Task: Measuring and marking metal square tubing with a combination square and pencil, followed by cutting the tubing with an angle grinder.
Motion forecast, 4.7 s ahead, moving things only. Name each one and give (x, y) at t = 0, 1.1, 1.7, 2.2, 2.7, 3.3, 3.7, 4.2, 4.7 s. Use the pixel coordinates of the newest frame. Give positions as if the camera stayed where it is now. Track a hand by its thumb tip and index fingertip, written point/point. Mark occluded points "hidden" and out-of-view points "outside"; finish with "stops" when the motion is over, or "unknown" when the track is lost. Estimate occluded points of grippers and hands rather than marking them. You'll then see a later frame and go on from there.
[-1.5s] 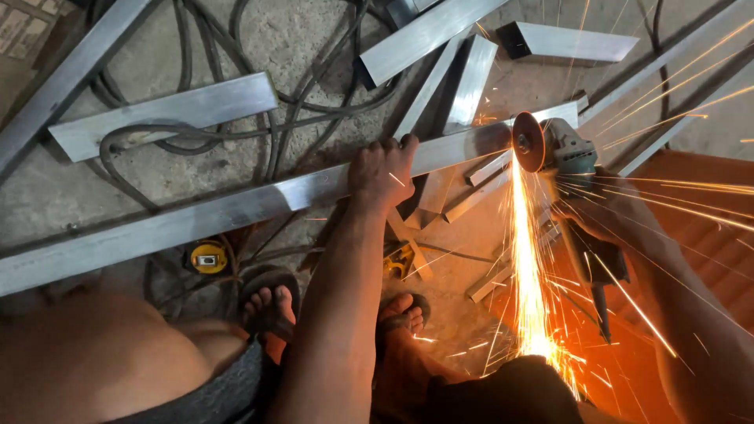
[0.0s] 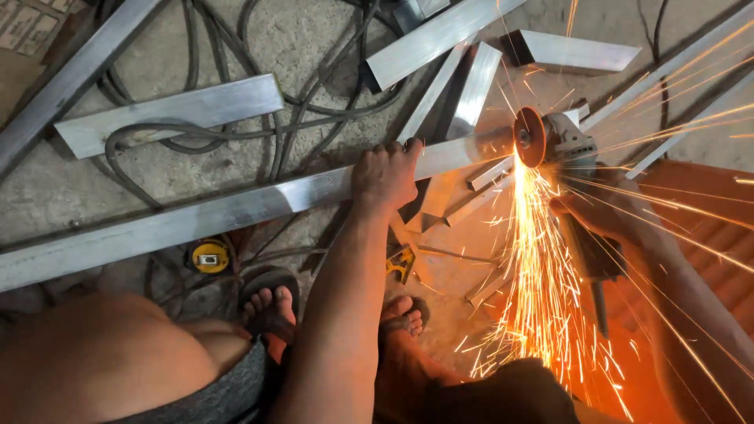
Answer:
teal angle grinder: (577, 188) (574, 183) (576, 180) (576, 178) (579, 187) (576, 191) (574, 189) (571, 185) (581, 205)
right hand: (552, 203)/(557, 184) (554, 203)/(571, 182) (554, 201)/(567, 183) (557, 200)/(569, 184) (561, 201)/(578, 175) (558, 205)/(565, 185) (556, 206)/(568, 186) (553, 202)/(567, 189) (565, 221)/(578, 197)

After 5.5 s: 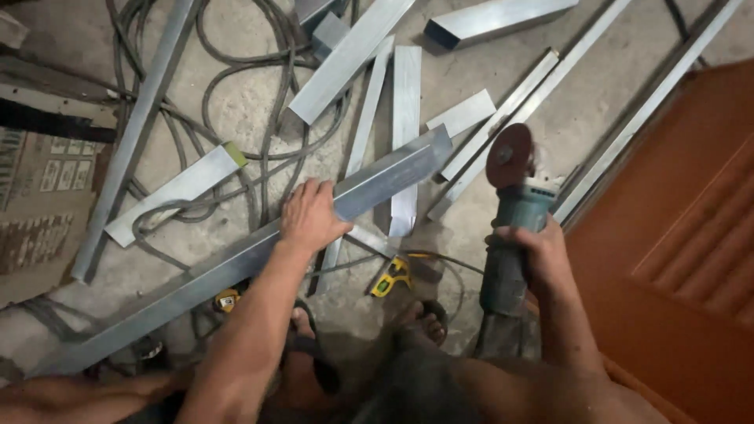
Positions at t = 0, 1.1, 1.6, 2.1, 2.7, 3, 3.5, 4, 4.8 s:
teal angle grinder: (516, 226) (482, 221) (478, 225) (481, 232) (487, 215) (483, 211) (480, 222) (485, 233) (539, 186)
long rectangular metal tube: (253, 253) (271, 244) (272, 244) (268, 242) (273, 238) (273, 239) (272, 241) (271, 242) (282, 236)
left hand: (353, 221)/(329, 190) (353, 222)/(329, 192) (350, 219)/(332, 190) (351, 220)/(329, 190) (352, 213)/(331, 191) (350, 215)/(331, 191) (355, 218)/(332, 190) (353, 218)/(331, 188) (329, 255)/(300, 208)
right hand: (488, 225)/(500, 213) (462, 234)/(491, 203) (462, 235)/(490, 208) (462, 240)/(490, 215) (469, 226)/(499, 197) (466, 226)/(496, 194) (459, 234)/(494, 208) (469, 246)/(495, 223) (525, 205)/(547, 157)

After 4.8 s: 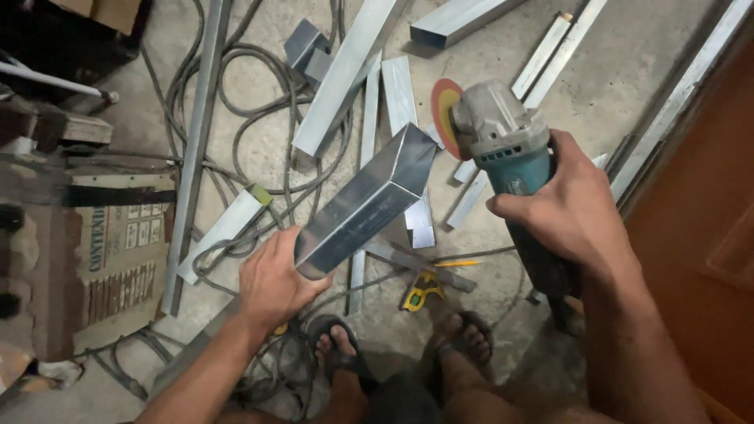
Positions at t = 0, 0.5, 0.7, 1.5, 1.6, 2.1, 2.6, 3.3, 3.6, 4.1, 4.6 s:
teal angle grinder: (518, 179) (509, 176) (507, 174) (520, 194) (520, 193) (520, 178) (523, 182) (532, 179) (510, 178) (511, 179) (526, 191)
long rectangular metal tube: (295, 261) (293, 259) (294, 260) (292, 252) (294, 254) (292, 257) (297, 260) (292, 243) stops
left hand: (335, 276)/(302, 234) (335, 275)/(303, 235) (336, 276)/(303, 235) (322, 274)/(292, 227) (323, 278)/(293, 230) (328, 281)/(299, 233) (329, 282)/(309, 239) (358, 215)/(339, 191) (477, 247)/(469, 252) (521, 237)/(491, 214) (410, 285)/(393, 283)
right hand: (498, 204)/(530, 143) (485, 206)/(528, 133) (487, 208)/(527, 132) (501, 221)/(537, 156) (502, 219)/(536, 157) (502, 212)/(544, 124) (507, 218)/(540, 138) (517, 181)/(527, 171) (513, 182)/(498, 175) (523, 185)/(498, 172) (503, 203)/(507, 204)

